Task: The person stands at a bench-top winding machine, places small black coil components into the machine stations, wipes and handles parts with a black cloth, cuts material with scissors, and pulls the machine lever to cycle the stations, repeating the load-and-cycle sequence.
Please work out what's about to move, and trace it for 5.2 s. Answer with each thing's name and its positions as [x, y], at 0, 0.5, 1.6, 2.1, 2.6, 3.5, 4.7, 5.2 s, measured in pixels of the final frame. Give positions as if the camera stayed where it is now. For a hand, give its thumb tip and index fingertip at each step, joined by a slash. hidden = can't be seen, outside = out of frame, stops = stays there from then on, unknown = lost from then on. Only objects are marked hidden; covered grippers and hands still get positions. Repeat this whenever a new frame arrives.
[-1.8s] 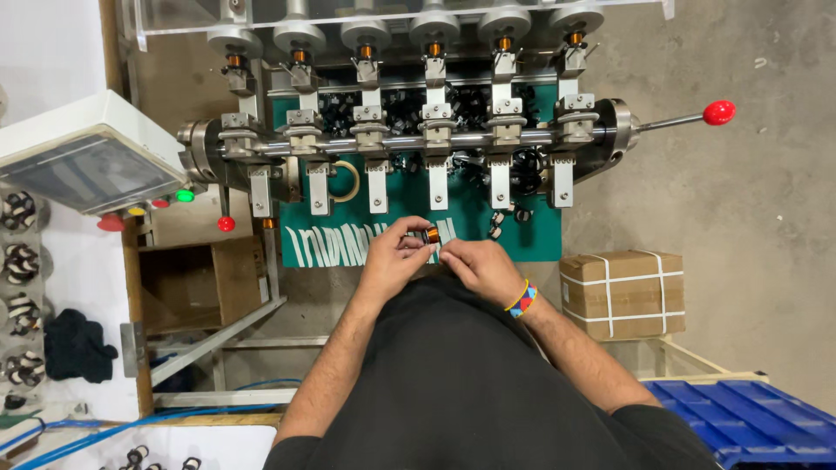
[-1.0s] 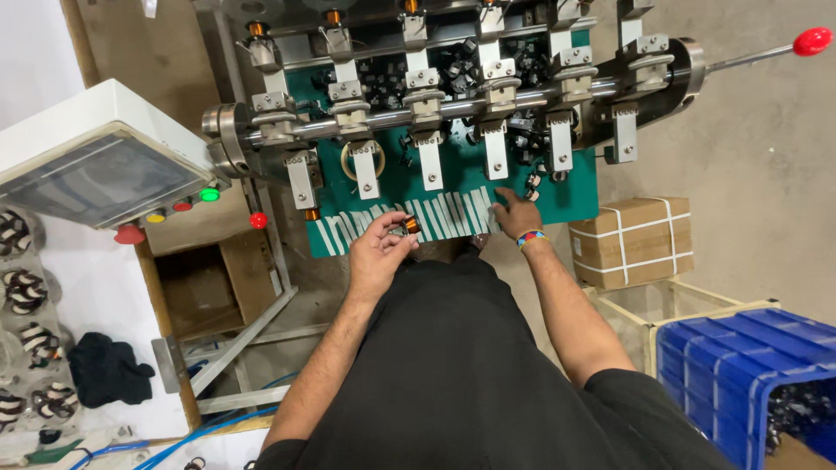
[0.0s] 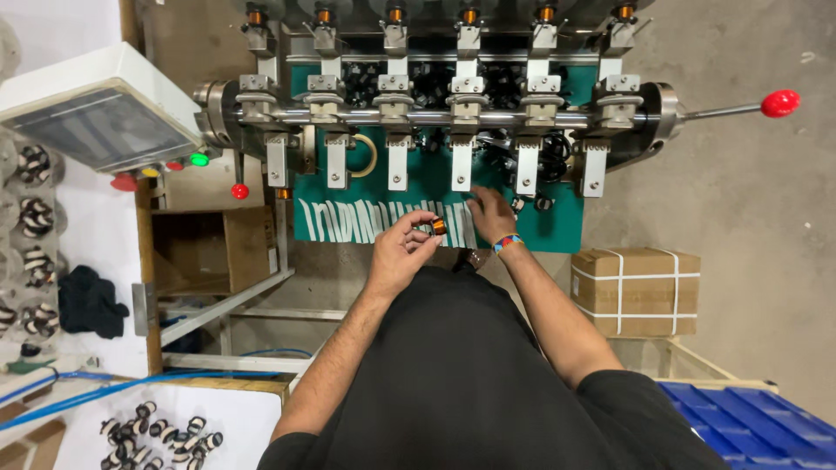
copper-wound black coil: [436, 227] [412, 216] [431, 218] [424, 218] [411, 226] [415, 238] [463, 250] [460, 253]
white tape strip: hidden hidden hidden [471, 226] [441, 255] [420, 249] [464, 250] [464, 251]
left hand: [436, 240]/[431, 217] [417, 229]/[406, 206] [428, 231]/[432, 207] [426, 230]/[420, 206] [413, 237]/[409, 214] [407, 247]/[416, 228] [461, 263]/[467, 236] [457, 266]/[460, 249]
right hand: [465, 199]/[466, 182] [444, 243]/[436, 246] [431, 245]/[430, 252] [465, 225]/[470, 204] [449, 248]/[450, 244] [429, 268]/[431, 267] [466, 258]/[465, 243] [465, 250]/[467, 249]

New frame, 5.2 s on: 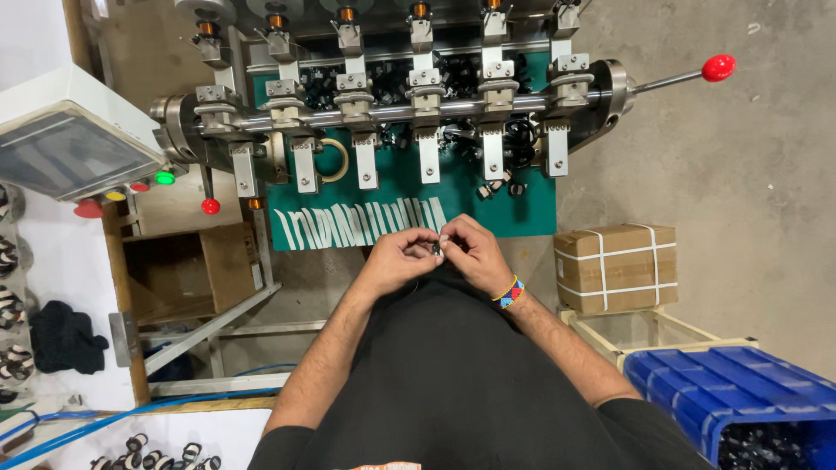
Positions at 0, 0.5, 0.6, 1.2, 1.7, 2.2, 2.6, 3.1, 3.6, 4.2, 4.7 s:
copper-wound black coil: [438, 245] [404, 250] [402, 247] hidden hidden hidden hidden hidden hidden hidden hidden
copper-wound black coil: [256, 204] [256, 204] [256, 204] [256, 204] [256, 203] [317, 249] [386, 226] [422, 211] [376, 232] [363, 233] [362, 234]
white tape strip: [441, 243] [406, 250] [404, 247] hidden hidden hidden hidden hidden hidden hidden hidden
white tape strip: [438, 210] [438, 210] [438, 210] [438, 210] [438, 210] [438, 210] [438, 210] [438, 210] [438, 210] [380, 258] [389, 250]
left hand: [437, 259]/[438, 242] [393, 237]/[400, 242] [392, 233]/[399, 243] [257, 187]/[251, 183] [315, 217]/[318, 223] [335, 261]/[342, 241] [391, 238]/[402, 217] [422, 227]/[423, 203] [383, 243]/[378, 221] [381, 249]/[380, 212] [380, 250]/[385, 226]
right hand: [442, 241]/[444, 240] [403, 260]/[398, 239] [402, 257]/[399, 238] [484, 188]/[508, 181] [286, 198]/[282, 205] [367, 233]/[370, 263] [422, 233]/[412, 257] [428, 239]/[427, 245] [436, 203]/[436, 187] [393, 259]/[394, 241] [395, 270]/[398, 266]

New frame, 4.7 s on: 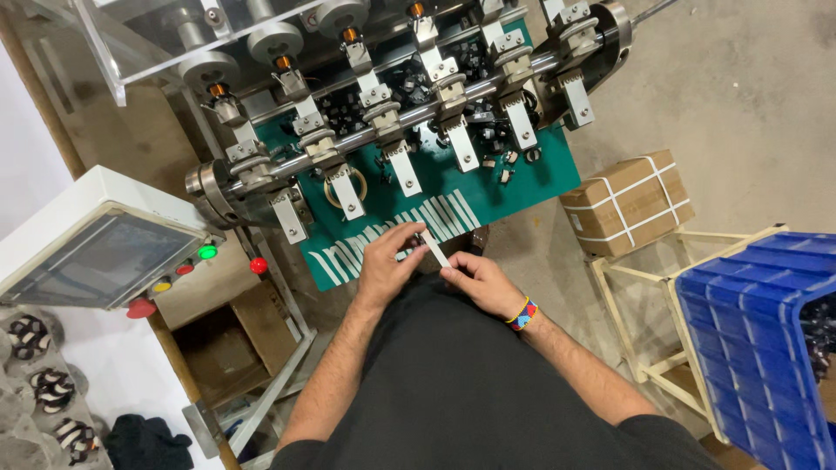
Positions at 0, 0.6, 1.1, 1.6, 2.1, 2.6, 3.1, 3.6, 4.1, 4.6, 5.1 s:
copper-wound black coil: [421, 236] [453, 242] [507, 220] [539, 198] hidden hidden hidden hidden hidden hidden hidden
white tape strip: [435, 249] [440, 244] [495, 225] [523, 206] hidden hidden hidden hidden hidden hidden hidden
handful of black bobbins: hidden hidden hidden hidden hidden hidden hidden hidden [394, 235] [375, 260] [438, 227]
left hand: [426, 253]/[423, 228] [435, 245]/[446, 232] [499, 233]/[494, 214] [499, 202]/[487, 201] [424, 177]/[381, 144] [391, 131]/[401, 108] [416, 145]/[417, 142] [430, 151]/[435, 155] [382, 210]/[406, 202] [371, 240]/[378, 232] [446, 200]/[452, 204]
right hand: [445, 267]/[445, 263] [458, 229]/[453, 216] [504, 217]/[504, 216] [523, 209]/[520, 198] [539, 211]/[537, 194] [544, 269]/[543, 268] [533, 271]/[532, 269] [529, 268]/[528, 266] [416, 200]/[417, 189] [363, 195]/[367, 181] [451, 218]/[449, 211]

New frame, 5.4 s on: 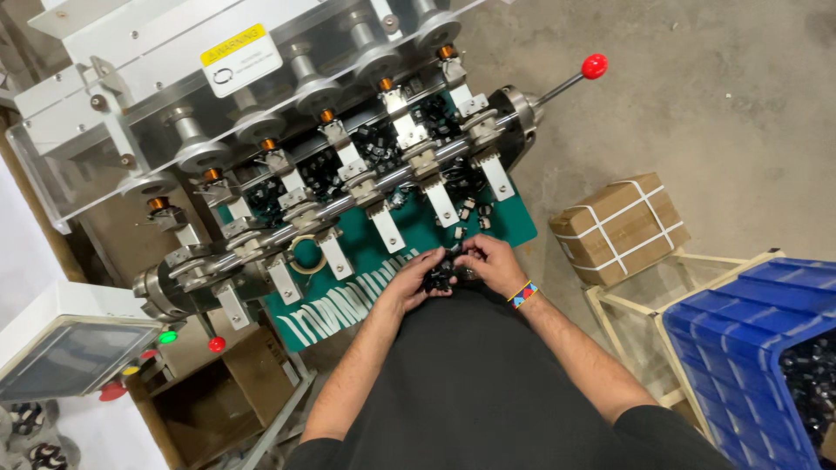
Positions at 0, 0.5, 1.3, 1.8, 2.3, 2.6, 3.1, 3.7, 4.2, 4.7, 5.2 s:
handful of black bobbins: [439, 275] [442, 274] [442, 280] [405, 283] [401, 284] [398, 285] [394, 297] [394, 301] [383, 307] [361, 311] [345, 326]
empty black bobbin: [457, 252] [501, 206] stops
empty black bobbin: hidden hidden [459, 246] [447, 230] [455, 225] stops
empty black bobbin: hidden hidden hidden hidden hidden [416, 287] [403, 291] [406, 250] stops
empty black bobbin: hidden hidden hidden hidden hidden hidden hidden hidden [400, 290] [383, 260] [399, 252]
left hand: [439, 251]/[452, 251] [444, 263]/[440, 255] [435, 255]/[444, 256] [416, 276]/[403, 266] [409, 274]/[401, 267] [408, 272]/[404, 266] [402, 281]/[405, 283] [392, 282]/[394, 278] [379, 285]/[391, 277] [364, 305]/[372, 287] [342, 302]/[350, 312]
right hand: [459, 258]/[462, 248] [490, 212]/[488, 207] [458, 252]/[451, 242] [452, 220]/[443, 229] [462, 212]/[449, 220] [421, 286]/[414, 265] [417, 274]/[415, 268] [416, 241]/[409, 239] [393, 305]/[385, 288] [373, 273]/[375, 264] [355, 307]/[350, 294]

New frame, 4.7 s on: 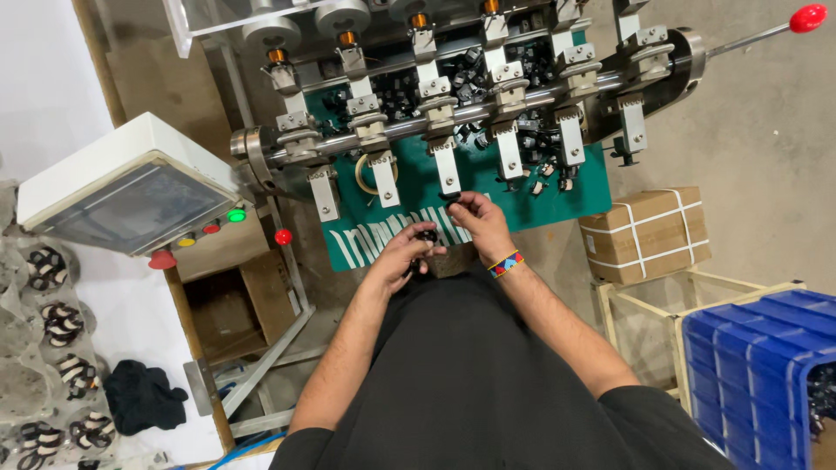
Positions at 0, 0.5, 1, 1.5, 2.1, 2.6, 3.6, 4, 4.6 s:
handful of black bobbins: [423, 243] [405, 253] [377, 251] [363, 246] hidden hidden hidden hidden hidden
empty black bobbin: [452, 198] [469, 194] stops
empty black bobbin: hidden [422, 236] [404, 209] [407, 209] [414, 206] stops
empty black bobbin: hidden hidden hidden hidden [342, 249] [333, 228] [386, 211] stops
left hand: [431, 236]/[437, 222] [409, 228]/[413, 241] [387, 249]/[385, 234] [379, 247]/[370, 232] [362, 259]/[352, 233] [343, 253]/[314, 233] [365, 292]/[369, 301] [400, 285]/[397, 295] [419, 304]/[419, 317]
right hand: [449, 206]/[450, 198] [424, 236]/[418, 223] [400, 208]/[401, 202] [405, 210]/[404, 209] [360, 251]/[357, 242] [348, 219]/[349, 219] [513, 168]/[557, 147] [519, 183]/[531, 161] [522, 204]/[522, 178]

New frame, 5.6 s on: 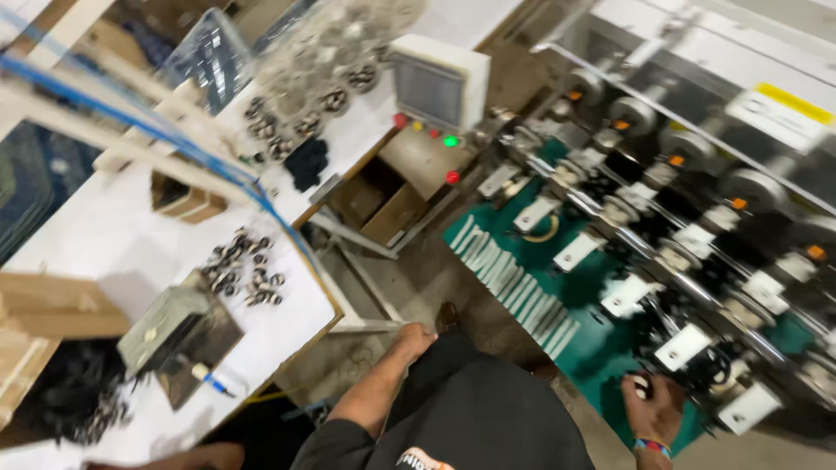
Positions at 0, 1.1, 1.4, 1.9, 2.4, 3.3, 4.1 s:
bunch of taped coils: [645, 388] [251, 291] [251, 291] hidden hidden hidden hidden
black cloth: [306, 163] [306, 163] [306, 163] [334, 175] [465, 276] [595, 313] [558, 284]
left hand: [444, 334]/[434, 333] [301, 279]/[303, 278] [337, 230]/[331, 219] [353, 181]/[344, 176] [437, 266]/[449, 269] [569, 299]/[594, 312] [588, 279]/[595, 289]
right hand: [624, 368]/[641, 366] [309, 330]/[300, 318] [354, 313]/[348, 293] [471, 341]/[482, 335] [448, 281]/[455, 262] [599, 336]/[644, 325] [576, 326]/[597, 309]

